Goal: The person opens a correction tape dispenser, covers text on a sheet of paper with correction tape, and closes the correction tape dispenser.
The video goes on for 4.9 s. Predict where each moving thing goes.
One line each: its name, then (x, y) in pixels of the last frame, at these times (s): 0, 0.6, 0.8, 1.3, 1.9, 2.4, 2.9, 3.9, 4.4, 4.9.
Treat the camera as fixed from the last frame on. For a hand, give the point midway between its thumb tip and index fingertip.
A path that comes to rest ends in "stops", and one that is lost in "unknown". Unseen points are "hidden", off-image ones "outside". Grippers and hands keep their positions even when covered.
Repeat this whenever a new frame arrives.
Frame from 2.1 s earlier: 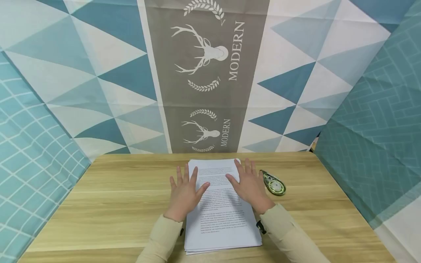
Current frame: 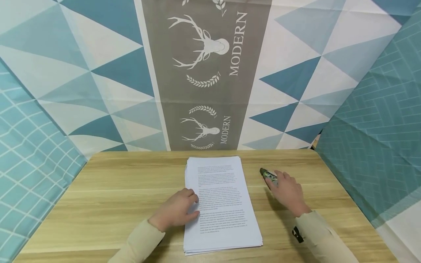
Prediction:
green and black correction tape dispenser: (271, 178) (272, 181) (273, 181) (271, 180) (270, 181) (269, 181) (270, 181) (254, 185) (241, 189) (228, 194)
small dark gray dispenser cap: (262, 171) (263, 171) (262, 171) (261, 171) (259, 173) (258, 173) (256, 173) (238, 182) (224, 188) (210, 195)
left hand: (193, 210) (191, 215) (191, 215) (191, 215) (191, 215) (190, 216) (191, 216) (189, 208) (192, 202) (200, 199)
right hand: (270, 176) (276, 179) (276, 181) (277, 181) (274, 182) (273, 181) (272, 180) (254, 184) (240, 188) (228, 194)

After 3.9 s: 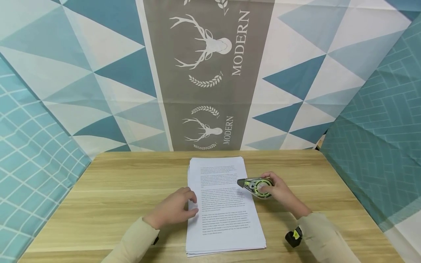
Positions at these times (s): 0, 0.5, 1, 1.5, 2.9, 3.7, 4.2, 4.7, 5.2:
green and black correction tape dispenser: (257, 187) (244, 191) (231, 195) (227, 197) (225, 196) (226, 197) (228, 198) (233, 197) (236, 195)
small dark gray dispenser cap: (241, 183) (227, 189) (213, 196) (208, 198) (204, 197) (206, 198) (207, 199) (198, 197) (192, 197)
left hand: (191, 209) (194, 203) (203, 200) (207, 201) (204, 200) (205, 203) (205, 203) (196, 202) (190, 200)
right hand: (257, 185) (243, 189) (231, 195) (224, 197) (220, 195) (221, 197) (223, 197) (228, 195) (231, 194)

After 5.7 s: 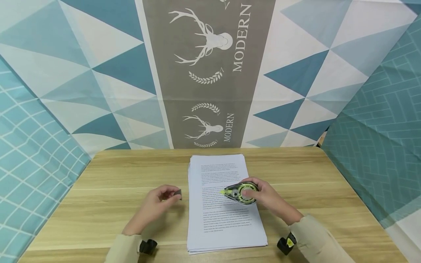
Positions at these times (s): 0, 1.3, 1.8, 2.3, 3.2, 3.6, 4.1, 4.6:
green and black correction tape dispenser: (241, 192) (247, 191) (249, 191) (249, 191) (250, 191) (250, 192) (249, 193) (248, 195)
small dark gray dispenser cap: (178, 193) (147, 193) (146, 195) stops
left hand: (175, 196) (143, 196) (141, 197) (138, 197) (155, 194) (177, 207) (191, 226) (194, 234)
right hand: (237, 190) (244, 187) (246, 187) (245, 188) (246, 188) (246, 188) (245, 190) (244, 192)

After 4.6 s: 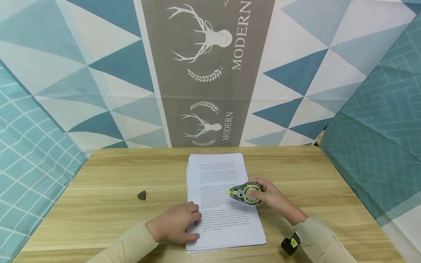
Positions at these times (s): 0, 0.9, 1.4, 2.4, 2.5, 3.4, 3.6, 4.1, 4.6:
green and black correction tape dispenser: (247, 194) (241, 199) (232, 198) (218, 201) (217, 201) (214, 201) (214, 201) (222, 200) (224, 200)
right hand: (243, 191) (236, 198) (227, 198) (210, 203) (209, 204) (208, 204) (209, 205) (216, 203) (218, 203)

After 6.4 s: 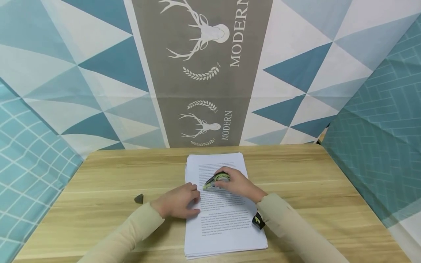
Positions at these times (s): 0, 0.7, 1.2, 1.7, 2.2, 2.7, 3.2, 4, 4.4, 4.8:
green and black correction tape dispenser: (218, 180) (213, 180) (210, 180) (216, 179) (220, 179) (222, 179) (222, 180) (231, 181) (238, 185) (244, 189)
left hand: (193, 210) (193, 211) (193, 210) (193, 209) (193, 209) (193, 208) (193, 210) (193, 211) (187, 207) (158, 202)
right hand: (210, 181) (205, 181) (203, 182) (211, 181) (215, 180) (216, 180) (216, 182) (225, 181) (232, 182) (238, 185)

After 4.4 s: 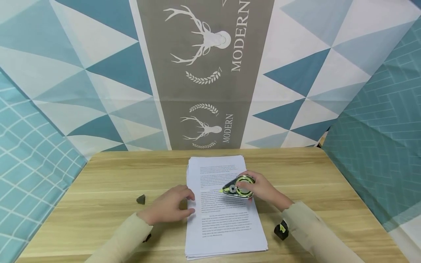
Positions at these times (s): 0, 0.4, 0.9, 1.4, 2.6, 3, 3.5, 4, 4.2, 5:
green and black correction tape dispenser: (239, 186) (245, 190) (246, 192) (249, 193) (251, 191) (250, 191) (247, 190) (243, 191) (240, 190) (233, 191)
small dark gray dispenser cap: (141, 199) (141, 199) (141, 198) (141, 198) (153, 194) (164, 192) (176, 191) (188, 190) (192, 189) (204, 192)
left hand: (188, 208) (160, 202) (137, 201) (137, 201) (150, 198) (161, 197) (173, 196) (185, 195) (190, 195) (202, 197)
right hand: (233, 183) (239, 186) (243, 186) (245, 187) (248, 184) (247, 184) (244, 184) (240, 183) (238, 183) (232, 183)

